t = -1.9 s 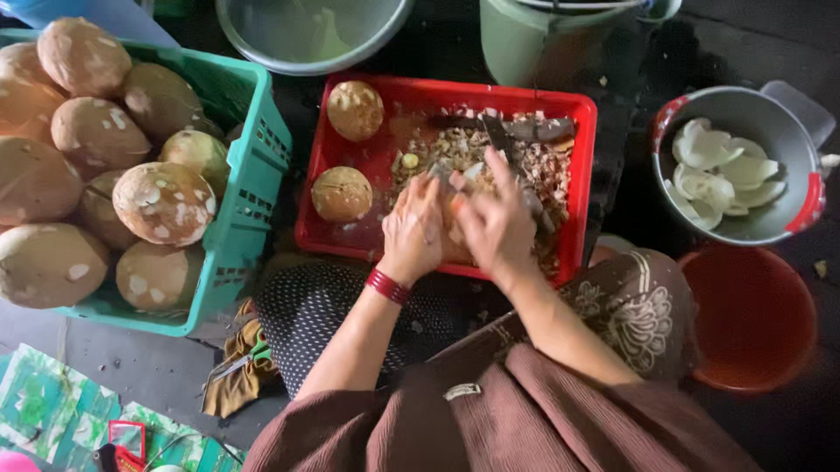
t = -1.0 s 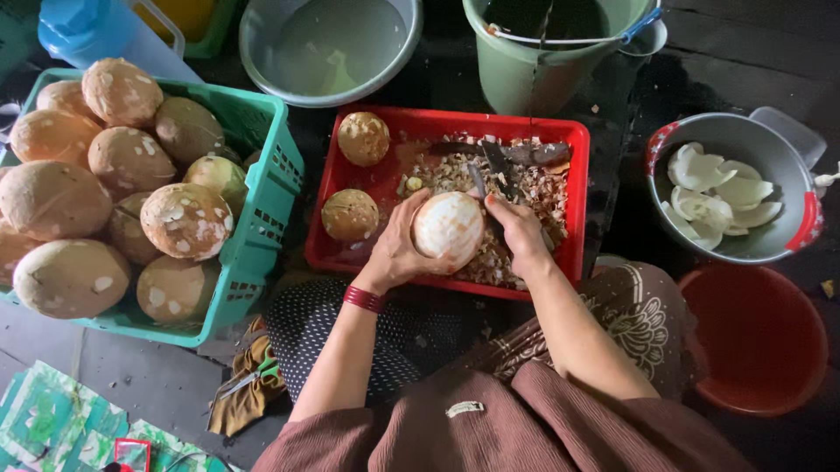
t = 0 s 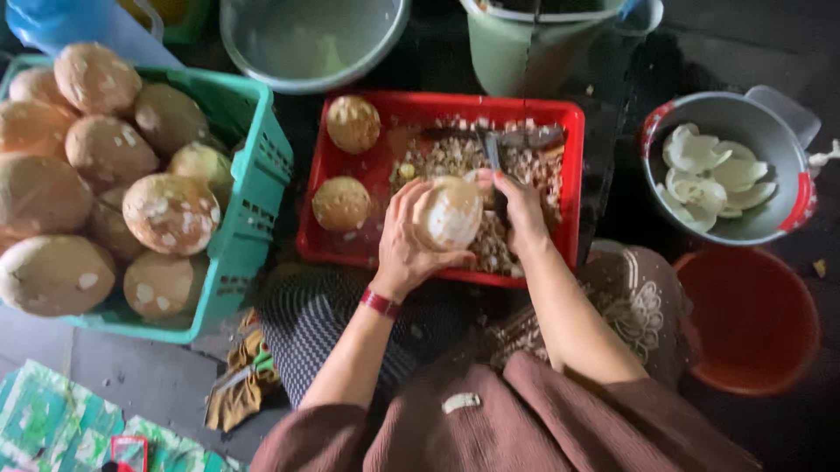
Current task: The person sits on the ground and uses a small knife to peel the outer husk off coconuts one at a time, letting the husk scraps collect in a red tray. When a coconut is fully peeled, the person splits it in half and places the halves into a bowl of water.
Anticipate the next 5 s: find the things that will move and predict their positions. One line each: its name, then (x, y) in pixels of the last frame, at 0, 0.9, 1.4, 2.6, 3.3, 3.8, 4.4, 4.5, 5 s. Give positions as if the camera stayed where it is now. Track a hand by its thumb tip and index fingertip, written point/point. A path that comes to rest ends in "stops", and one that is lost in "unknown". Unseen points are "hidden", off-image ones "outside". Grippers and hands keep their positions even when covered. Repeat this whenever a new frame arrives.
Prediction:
small dark peeling knife: (495, 160) (451, 184) (426, 198) (457, 153) (466, 161) (472, 167) (465, 172) (461, 174) (440, 184)
left hand: (469, 257)/(428, 185) (467, 260)/(445, 186) (475, 250)/(449, 178) (461, 242)/(434, 175) (465, 244)/(445, 175) (464, 251)/(431, 180) (456, 251)/(434, 184) (460, 237)/(437, 176) (464, 248)/(432, 186)
right hand: (487, 173)/(468, 172) (469, 196)/(465, 197) (451, 199)/(448, 185) (460, 178)/(453, 175) (460, 175)/(464, 172) (479, 179)/(467, 174) (458, 199)/(456, 198) (453, 212)/(458, 218) (454, 201)/(455, 183)

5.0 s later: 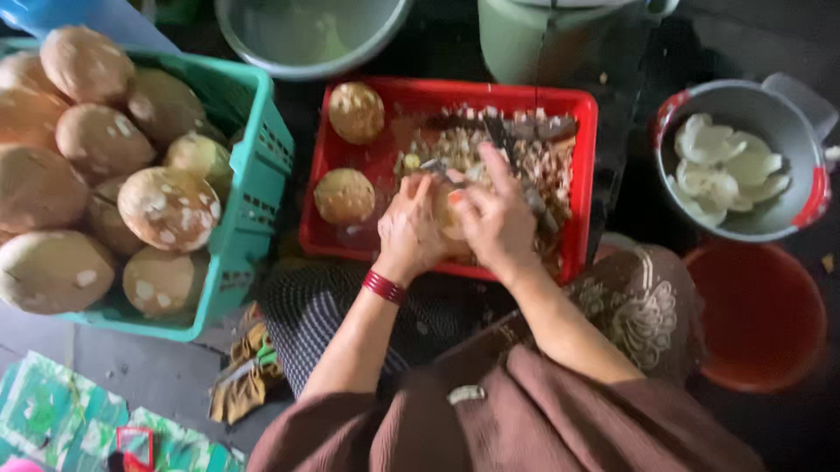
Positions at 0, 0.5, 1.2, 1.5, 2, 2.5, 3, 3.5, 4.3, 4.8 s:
small dark peeling knife: (446, 177) (500, 152) (467, 169) (485, 151) (430, 215) (456, 188) (479, 165) (448, 177) (453, 170) (467, 158)
left hand: (470, 243)/(438, 179) (453, 246)/(425, 168) (462, 248)/(407, 179) (468, 233)/(423, 168) (467, 230)/(446, 171) (469, 254)/(447, 184) (469, 251)/(456, 180) (471, 235)/(433, 168) (469, 232)/(435, 173) (471, 252)/(450, 184)
right hand: (461, 195)/(461, 176) (495, 170)/(476, 168) (476, 182)/(467, 174) (487, 179)/(473, 173) (448, 216)/(445, 193) (474, 185)/(466, 186) (480, 181)/(472, 180) (465, 199)/(466, 200) (461, 193)/(455, 181) (468, 181)/(463, 179)

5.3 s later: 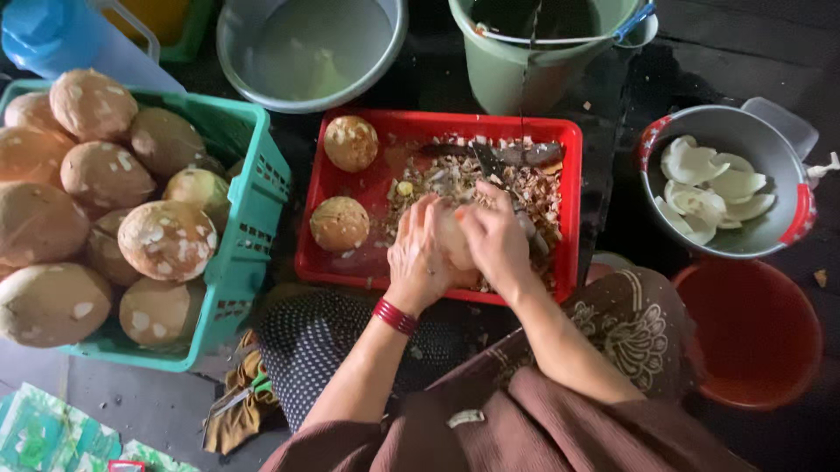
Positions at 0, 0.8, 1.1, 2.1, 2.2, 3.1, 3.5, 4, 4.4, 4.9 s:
peeled white coconut: (453, 241) (441, 231) (440, 236) (450, 230) (448, 234) (440, 227) (441, 233) (436, 231) (438, 235) (444, 231)
small dark peeling knife: hidden hidden hidden hidden hidden hidden (434, 195) (460, 184) (408, 232) (455, 171)
left hand: (473, 275)/(441, 201) (464, 255)/(429, 188) (467, 263)/(426, 198) (468, 270)/(444, 202) (464, 272)/(443, 206) (466, 253)/(441, 191) (468, 255)/(445, 190) (462, 274)/(427, 211) (455, 240)/(429, 179) (458, 268)/(434, 201)
right hand: (464, 206)/(463, 199) (453, 222)/(453, 220) (452, 211)/(451, 200) (460, 205)/(461, 202) (474, 201)/(467, 207) (464, 203)/(459, 191) (459, 196)/(459, 199) (476, 198)/(466, 193) (434, 225)/(438, 214) (454, 197)/(452, 188)

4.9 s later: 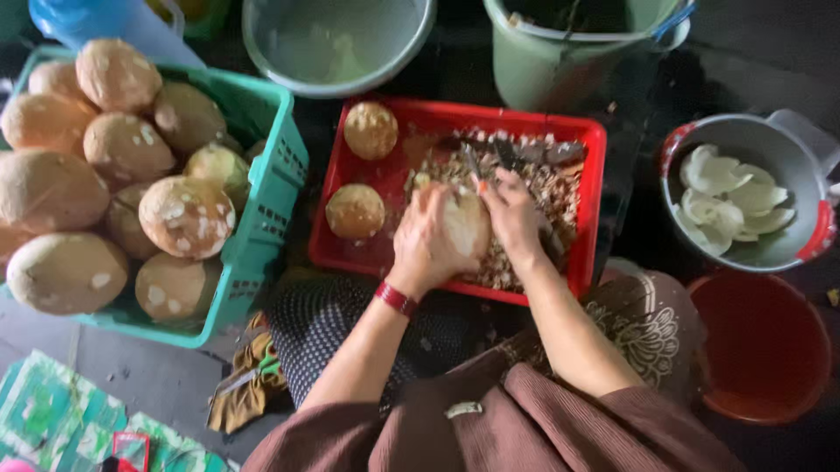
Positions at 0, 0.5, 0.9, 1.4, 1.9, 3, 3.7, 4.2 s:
small dark peeling knife: (474, 167) (482, 180) (484, 181) (486, 182) (441, 187) (464, 186) (467, 184) (482, 180)
left hand: (471, 265)/(451, 196) (468, 249)/(462, 190) (482, 253)/(452, 181) (484, 258)/(457, 190) (479, 218)/(454, 174) (475, 256)/(433, 185) (482, 245)/(446, 185) (457, 269)/(417, 198)
right hand: (471, 193)/(470, 184) (495, 188)/(481, 197) (479, 203)/(475, 182) (481, 199)/(472, 201) (471, 205)/(472, 193) (470, 201)/(467, 199) (474, 205)/(478, 201) (490, 198)/(477, 193)

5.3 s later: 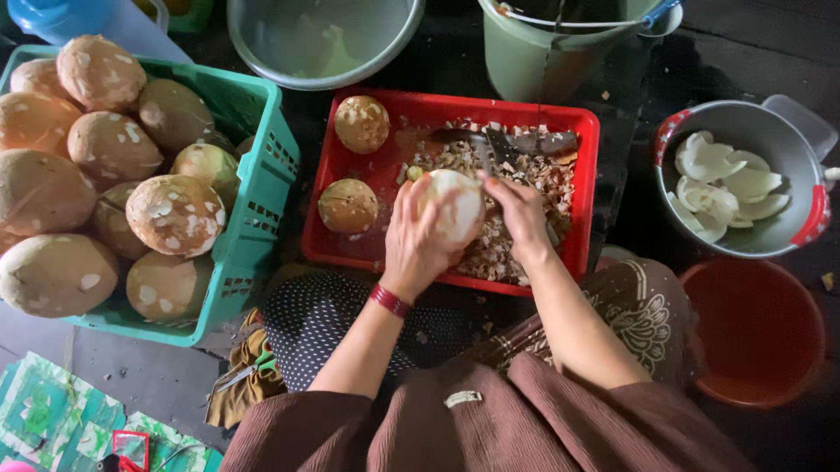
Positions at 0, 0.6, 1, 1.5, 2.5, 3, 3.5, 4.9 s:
peeled white coconut: (448, 210) (452, 208) (450, 213) (448, 219) (445, 219) (448, 221) (449, 228) (409, 197)
small dark peeling knife: (484, 165) (453, 190) (429, 209) (477, 165) (464, 157) (458, 175) (453, 192) hidden
left hand: (460, 240)/(449, 191) (474, 238)/(442, 168) (468, 220)/(443, 165) (473, 248)/(408, 200) (462, 251)/(432, 189) (463, 252)/(438, 190) (474, 253)/(445, 183) (398, 221)/(375, 163)
right hand: (479, 186)/(469, 182) (471, 202)/(474, 180) (445, 211)/(450, 199) (492, 181)/(481, 178) (462, 192)/(452, 193) (465, 191)/(457, 192) (458, 204)/(459, 195) (531, 202)/(545, 185)

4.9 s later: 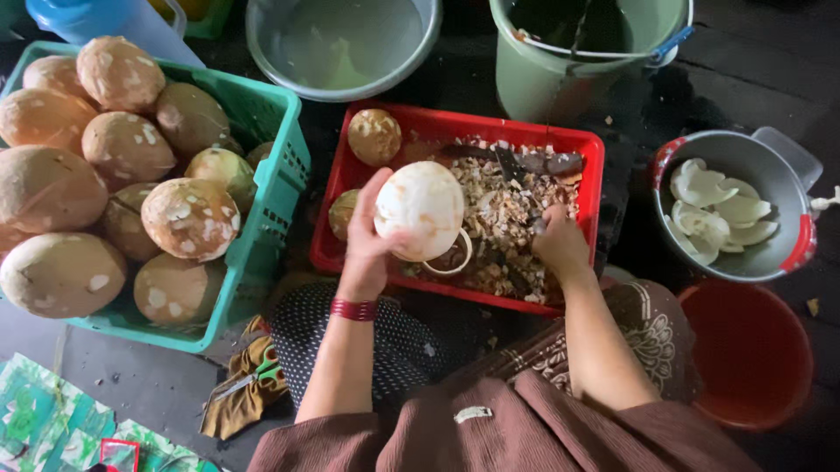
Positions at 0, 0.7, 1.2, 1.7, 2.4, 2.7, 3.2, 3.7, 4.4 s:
peeled white coconut: (419, 210) (486, 213) (437, 200) (439, 195) (443, 210) (426, 201) (418, 208) (427, 216) (424, 212)
large chopping knife: (526, 199) (527, 159) (494, 220) (478, 245) (502, 251) (502, 264) (578, 282) (472, 233) (482, 215)
left hand: (409, 233)/(386, 175) (434, 214)/(485, 193) (392, 193)/(424, 174) (399, 209)/(424, 178) (418, 207)/(420, 175) (360, 198)/(415, 177) (362, 187)/(410, 170) (382, 196)/(413, 179) (376, 172)/(418, 166)
right hand: (533, 219)/(547, 203) (537, 225)/(567, 197) (504, 266)/(492, 258) (477, 258)/(479, 272) (528, 270)/(493, 277) (513, 286)/(498, 263) (523, 281)/(514, 261) (484, 250)/(497, 227) (506, 260)/(509, 261)

